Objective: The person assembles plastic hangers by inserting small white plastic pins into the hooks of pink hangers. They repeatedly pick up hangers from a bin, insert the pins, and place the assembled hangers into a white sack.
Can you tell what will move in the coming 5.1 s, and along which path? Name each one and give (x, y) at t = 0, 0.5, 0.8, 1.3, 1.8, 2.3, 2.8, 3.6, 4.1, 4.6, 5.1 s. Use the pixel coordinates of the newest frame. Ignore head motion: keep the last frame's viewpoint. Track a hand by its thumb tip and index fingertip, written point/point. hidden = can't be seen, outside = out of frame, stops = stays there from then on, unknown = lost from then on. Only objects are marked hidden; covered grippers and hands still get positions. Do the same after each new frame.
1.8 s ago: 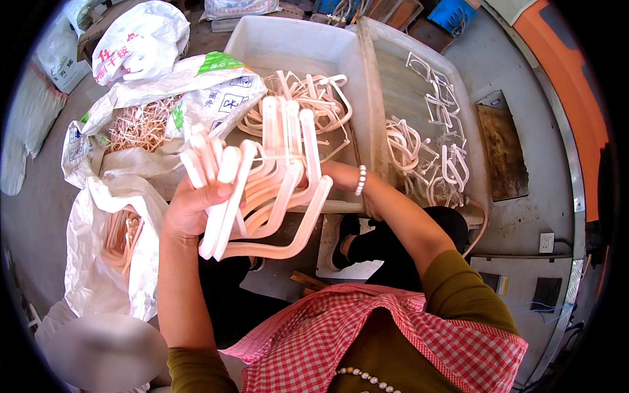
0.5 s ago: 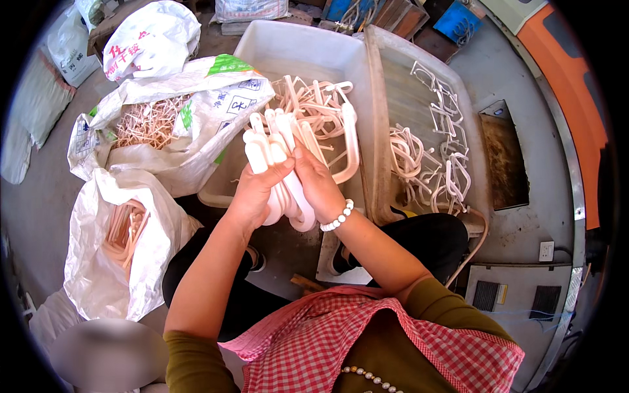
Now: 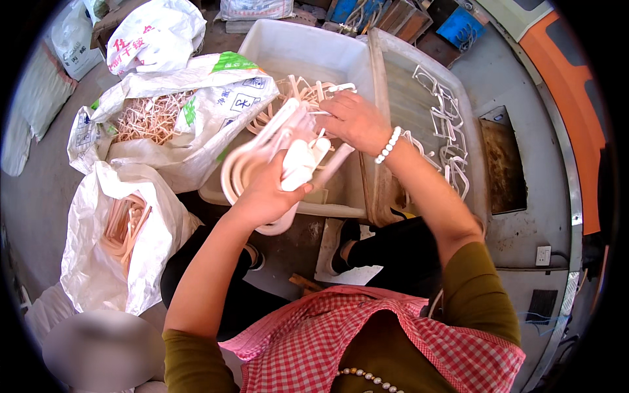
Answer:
bundle of pink plastic hangers: (280, 165) (281, 163) (265, 148) (261, 174) (276, 173) (301, 183) (308, 194) (245, 147) (77, 229) (85, 216) (122, 224)
plain white woven sack: (123, 239) (123, 239) (123, 239) (123, 239) (123, 239) (123, 239) (123, 239) (123, 239) (138, 242) (115, 226) (131, 229)
thin plastic sprue: hidden (334, 165) (340, 167) (445, 101) hidden hidden hidden hidden hidden hidden hidden
left hand: (306, 186)/(296, 157) (297, 204)/(304, 176) (289, 187)/(298, 164) (291, 169)/(271, 148) (290, 156)/(280, 144) (290, 159)/(289, 166) (292, 180)/(332, 185) (220, 211)/(238, 167) (90, 277)/(82, 235) (121, 218)/(105, 201) (150, 220)/(137, 211)
right hand: (331, 129)/(327, 122) (348, 166)/(354, 162) (340, 171)/(346, 183) (458, 100)/(439, 89) (279, 118)/(282, 97) (335, 189)/(330, 181) (342, 208)/(332, 205) (327, 129)/(312, 103) (141, 169)/(152, 172) (105, 140)/(106, 138) (102, 183)/(106, 149)

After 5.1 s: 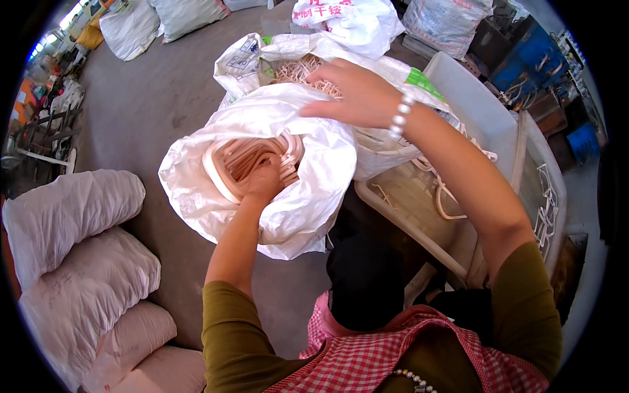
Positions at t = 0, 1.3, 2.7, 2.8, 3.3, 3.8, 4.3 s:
bundle of pink plastic hangers: (251, 162) (262, 169) stops
plain white woven sack: (258, 172) (269, 159) (275, 166) stops
small bunch of pink plastic hangers: hidden hidden hidden hidden (413, 183) (461, 200) (448, 191)
left hand: (284, 176)/(274, 160) (183, 153)/(170, 151) (438, 266)/(446, 230) (440, 255)/(447, 227) (443, 250)/(447, 222) (461, 167)/(457, 179) (462, 160)/(466, 165)
right hand: (306, 119)/(317, 89) (323, 201)/(322, 200) (411, 163)/(415, 146) (414, 152)/(418, 141) (411, 225)/(413, 193) (454, 227)/(453, 209) (538, 220)/(532, 209)

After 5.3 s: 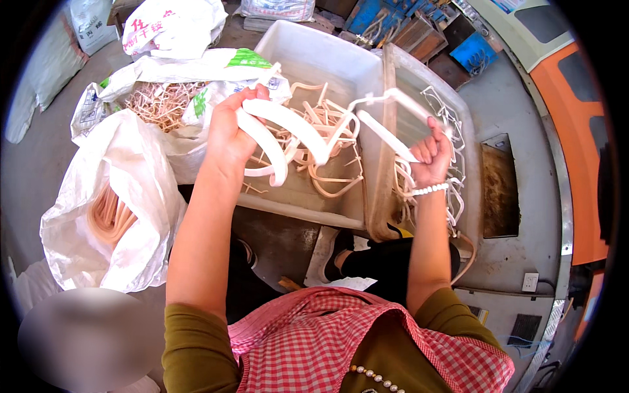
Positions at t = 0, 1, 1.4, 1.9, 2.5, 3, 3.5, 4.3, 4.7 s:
small bunch of pink plastic hangers: (277, 133) (320, 149) (337, 155) (363, 161) (348, 157) (317, 180) (306, 199) (302, 182) (306, 183)
single pink plastic hanger: hidden hidden hidden hidden hidden hidden hidden (361, 162) (421, 158)
left hand: (250, 94)/(257, 90) (325, 115)/(334, 119) (350, 124)/(354, 143) (272, 129)/(271, 130) (303, 179)/(313, 184) (317, 169)/(317, 166) (300, 182)/(304, 191) (292, 218)/(301, 195) (301, 203)/(305, 189)
right hand: (437, 130)/(430, 120) (369, 137)/(377, 138) (340, 171)/(333, 164) (375, 168)/(370, 166) (348, 163)/(337, 153) (293, 241)/(293, 215) (406, 178)/(398, 184) (354, 147)/(349, 151) (417, 130)/(419, 132)

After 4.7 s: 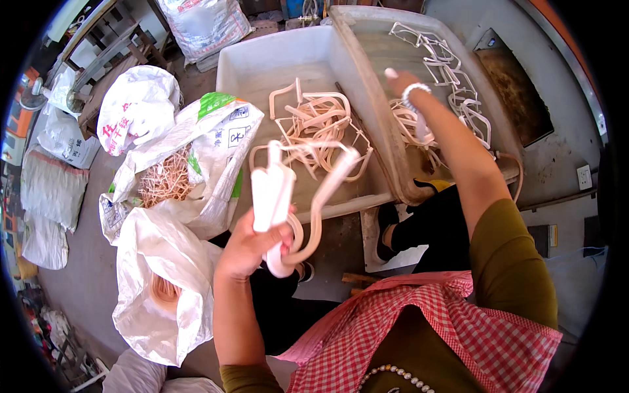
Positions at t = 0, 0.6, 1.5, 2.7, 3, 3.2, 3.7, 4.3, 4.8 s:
small bunch of pink plastic hangers: (287, 206) (251, 190) (271, 185) (266, 190) (279, 182) (277, 183) (294, 195) (307, 200) (308, 192)
single pink plastic hanger: hidden (344, 158) (290, 167) (322, 111) (292, 181) hidden hidden hidden hidden
thin plastic sprue: hidden hidden hidden hidden hidden hidden hidden (333, 184) (346, 117)
left hand: (289, 227)/(291, 210) (235, 177)/(243, 157) (258, 157)/(272, 157) (241, 158)/(260, 167) (259, 165)/(293, 161) (261, 165)/(288, 163) (315, 183)/(313, 169) (346, 248)/(345, 229) (349, 248)/(352, 229)
right hand: (388, 78)/(391, 78) (394, 69)/(380, 86) (300, 205)/(301, 180) (359, 141)/(354, 126) (328, 219)/(318, 201) (327, 226)/(317, 204) (343, 217)/(329, 202) (332, 177)/(310, 171) (345, 122)/(344, 132)

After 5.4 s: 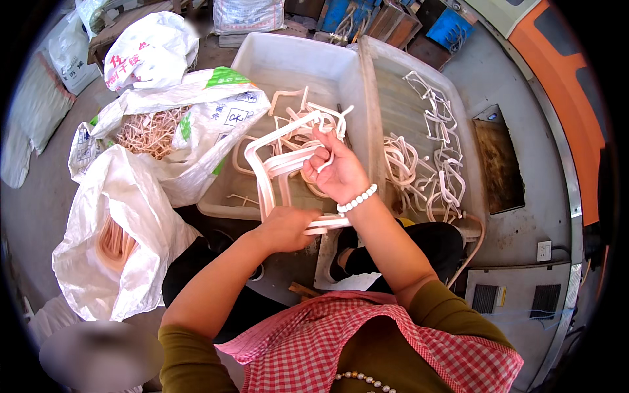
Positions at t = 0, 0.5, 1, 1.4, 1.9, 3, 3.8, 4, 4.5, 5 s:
small bunch of pink plastic hangers: (293, 177) (289, 183) (299, 190) (325, 221) (318, 205) (284, 207) (259, 186) (276, 183) (297, 199) (368, 167)
thin plastic sprue: (332, 138) (331, 127) (335, 138) (403, 203) (346, 178) hidden hidden hidden hidden hidden
single pink plastic hanger: hidden hidden hidden hidden hidden (331, 190) (191, 202) (209, 195) (244, 234) (230, 196)
left hand: (312, 236)/(313, 223) (312, 246)/(315, 232) (314, 252)/(317, 238) (310, 279)/(322, 264) (318, 271)/(326, 255) (251, 215)/(267, 199) (272, 158)/(275, 166) (284, 169)/(284, 175) (283, 164)/(292, 178) (199, 139)/(218, 145)
right hand: (330, 130)/(315, 135) (318, 137)/(304, 161) (318, 154)/(316, 141) (362, 173)/(357, 193) (344, 159)/(340, 143) (350, 164)/(330, 164) (271, 237)/(273, 186) (288, 239)/(282, 210) (305, 239)/(295, 223) (373, 221)/(375, 209)

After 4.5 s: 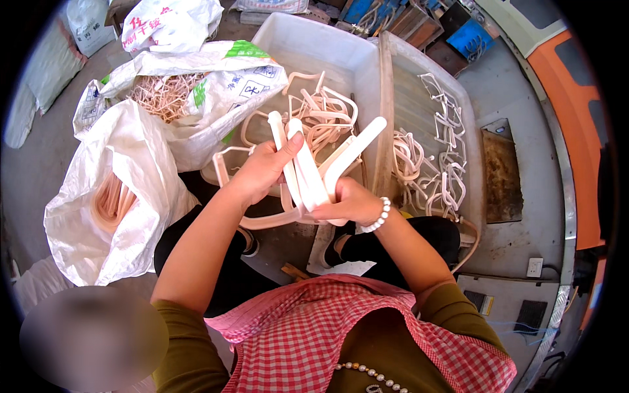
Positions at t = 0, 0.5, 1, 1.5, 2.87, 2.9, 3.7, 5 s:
small bunch of pink plastic hangers: (310, 172) (380, 154) (412, 165) (440, 196) (464, 147) (457, 147) (327, 165) (318, 171)
single pink plastic hanger: (251, 201) (243, 160) (261, 131) (271, 163) (287, 153) (290, 152) hidden hidden
left hand: (301, 136)/(306, 152) (221, 98)/(239, 107) (268, 129)/(259, 137) (263, 110)/(247, 123) (265, 102)/(261, 121) (272, 103)/(267, 121) (324, 141)/(333, 145) (346, 204)/(346, 188)
right hand: (314, 213)/(304, 197) (379, 208)/(382, 196) (451, 143)/(446, 158) (453, 239)/(452, 229) (446, 175)/(450, 168) (434, 176)/(437, 168) (330, 219)/(323, 213) (367, 127)/(363, 110)

